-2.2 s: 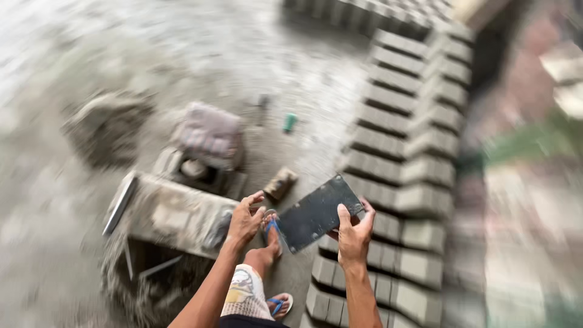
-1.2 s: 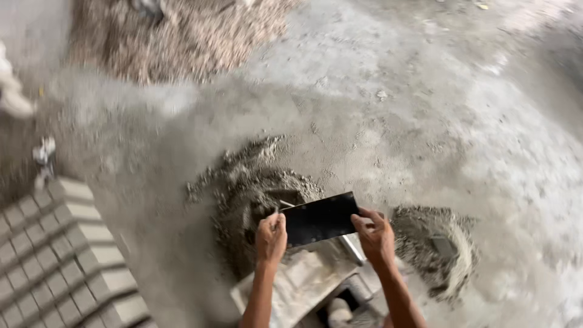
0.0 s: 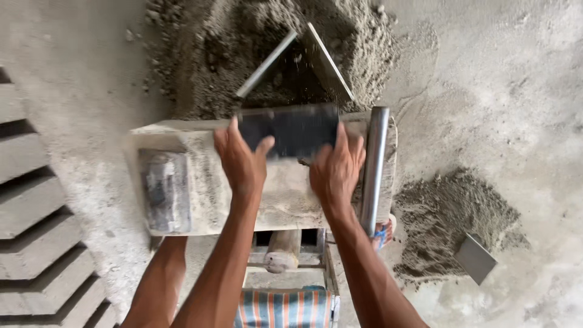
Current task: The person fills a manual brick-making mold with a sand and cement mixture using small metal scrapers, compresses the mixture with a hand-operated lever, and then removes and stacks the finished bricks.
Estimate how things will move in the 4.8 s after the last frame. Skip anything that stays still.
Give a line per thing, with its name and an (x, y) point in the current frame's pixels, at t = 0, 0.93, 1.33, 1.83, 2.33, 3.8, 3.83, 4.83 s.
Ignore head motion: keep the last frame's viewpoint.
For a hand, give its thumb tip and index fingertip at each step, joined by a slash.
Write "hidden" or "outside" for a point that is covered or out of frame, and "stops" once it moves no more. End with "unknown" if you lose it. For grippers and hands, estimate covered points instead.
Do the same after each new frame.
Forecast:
black rectangular base plate: (288, 132) (277, 192) (276, 188) stops
steel brick mold with handles: (288, 244) (288, 244) (288, 244) (284, 218) (281, 274) hidden hidden hidden
small metal scraper plate: (267, 65) (267, 65) (267, 65) (267, 65) (267, 65) outside outside (226, 58)
small metal scraper plate: (328, 62) (328, 62) (328, 62) (328, 62) (328, 62) outside outside (303, 45)
left hand: (275, 143)/(235, 123) (256, 213)/(252, 212) (256, 251)/(257, 249) (238, 217)/(234, 216) (197, 262)/(206, 254) outside outside (228, 82)/(226, 91)
right hand: (326, 157)/(338, 129) (309, 214)/(316, 222) (316, 246)/(318, 244) (333, 220)/(340, 214) (367, 270)/(357, 281) outside outside (304, 55)/(303, 74)

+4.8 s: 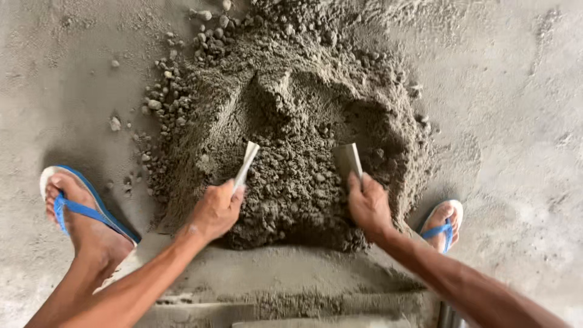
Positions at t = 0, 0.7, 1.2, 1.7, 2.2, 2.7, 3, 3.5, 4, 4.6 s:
small metal scraper plate: (245, 169) (252, 268) outside outside outside outside outside outside outside (325, 161)
small metal scraper plate: (349, 165) (431, 197) outside outside outside outside outside outside outside (363, 153)
left hand: (244, 198)/(239, 205) (254, 281)/(255, 287) outside outside outside outside outside outside outside (304, 186)/(291, 167)
right hand: (349, 177)/(344, 196) (406, 225)/(387, 235) outside outside outside outside outside outside outside (381, 196)/(386, 168)

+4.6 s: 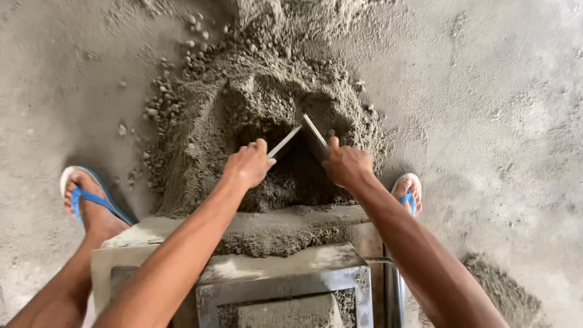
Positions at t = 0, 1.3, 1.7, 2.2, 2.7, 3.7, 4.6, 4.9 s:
small metal scraper plate: (283, 143) (271, 166) stops
small metal scraper plate: (314, 137) (328, 153) stops
steel pipe: (394, 292) hidden hidden hidden (394, 270) outside outside outside
left hand: (271, 167)/(261, 155) outside outside outside outside outside/(249, 313) outside/(243, 300) outside/(242, 305)
right hand: (336, 172)/(338, 151) outside outside outside (387, 266)/(402, 258) outside outside outside

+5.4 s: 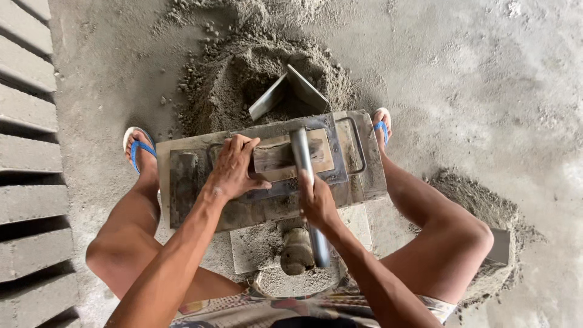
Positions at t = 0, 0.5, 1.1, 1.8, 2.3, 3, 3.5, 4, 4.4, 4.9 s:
light wooden tamper block: (287, 157) (291, 159) (289, 151) (118, 261) (184, 266) stops
steel pipe: (310, 197) (370, 170) (360, 156) stops
flat rectangular metal trowel: (498, 247) (498, 247) (498, 247) (498, 247) (498, 247) (498, 247) (415, 179) (408, 175) (370, 159) (491, 202)
left hand: (270, 194)/(257, 147) (312, 176)/(302, 143) (299, 167)/(293, 141) (138, 268)/(113, 250) (117, 207)/(96, 200) (327, 125)/(337, 118) (409, 166)/(393, 157) (409, 120)/(395, 119) (396, 119)/(378, 118) (550, 144)/(524, 139)
right hand: (303, 177)/(300, 195) (365, 148)/(364, 167) (325, 156)/(315, 136) (107, 273)/(96, 254) (85, 221)/(68, 207) (332, 169)/(327, 143) (392, 172)/(397, 170) (403, 194)/(418, 186) (354, 162)/(359, 161) (483, 209)/(489, 216)

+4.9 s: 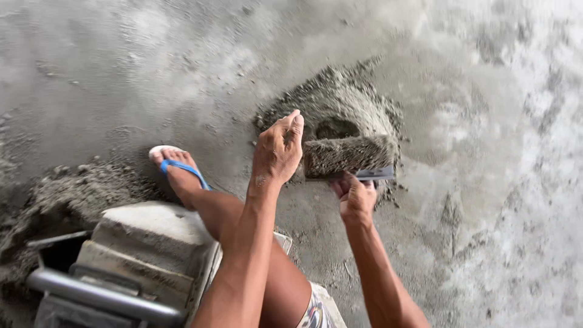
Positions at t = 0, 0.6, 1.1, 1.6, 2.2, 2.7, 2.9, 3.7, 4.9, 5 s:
flat rectangular metal trowel: (350, 162) (241, 183) (169, 226) (98, 314) (148, 239) (137, 186) (110, 208) (111, 249) (124, 209) (144, 207)
left hand: (299, 117)/(299, 115) (109, 216)/(112, 197) (96, 290)/(91, 267) (48, 327)/(47, 296) (96, 289)/(86, 267) (90, 290)/(79, 268) (89, 292)/(79, 269) outside (90, 290)/(81, 267) (91, 290)/(81, 267)
right hand: (345, 175)/(357, 175) (256, 198)/(267, 189) (194, 229)/(205, 216) (127, 299)/(130, 252) (156, 234)/(164, 175) (163, 183)/(170, 177) (140, 206)/(142, 194) (136, 249)/(151, 236) (156, 198)/(172, 189) (166, 210)/(187, 198)

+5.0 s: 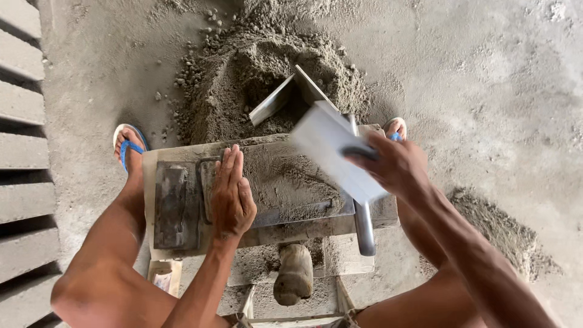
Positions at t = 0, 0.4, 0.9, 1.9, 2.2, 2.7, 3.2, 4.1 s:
steel pipe: (361, 196) (361, 196) (361, 196) (361, 196) (361, 196) (361, 196) (361, 196) (374, 188)
flat rectangular metal trowel: (340, 153) (340, 178) (347, 195) hidden hidden hidden (523, 297) (523, 297)
dark press plate with handle: (177, 205) (177, 205) (177, 205) hidden hidden (189, 201) (180, 203) (298, 181)
left hand: (243, 184)/(243, 157) (221, 190)/(223, 155) (299, 192)/(309, 165) (521, 264)/(510, 255) (472, 214)/(474, 204) (200, 202)/(171, 211) (193, 204)/(163, 207) (322, 204)/(308, 178)
right hand: (345, 165)/(364, 167) (322, 196)/(346, 191) (359, 207)/(387, 188) (535, 279)/(546, 270) (483, 224)/(486, 213) (260, 212)/(253, 202) (401, 194)/(399, 191) (387, 187)/(381, 189)

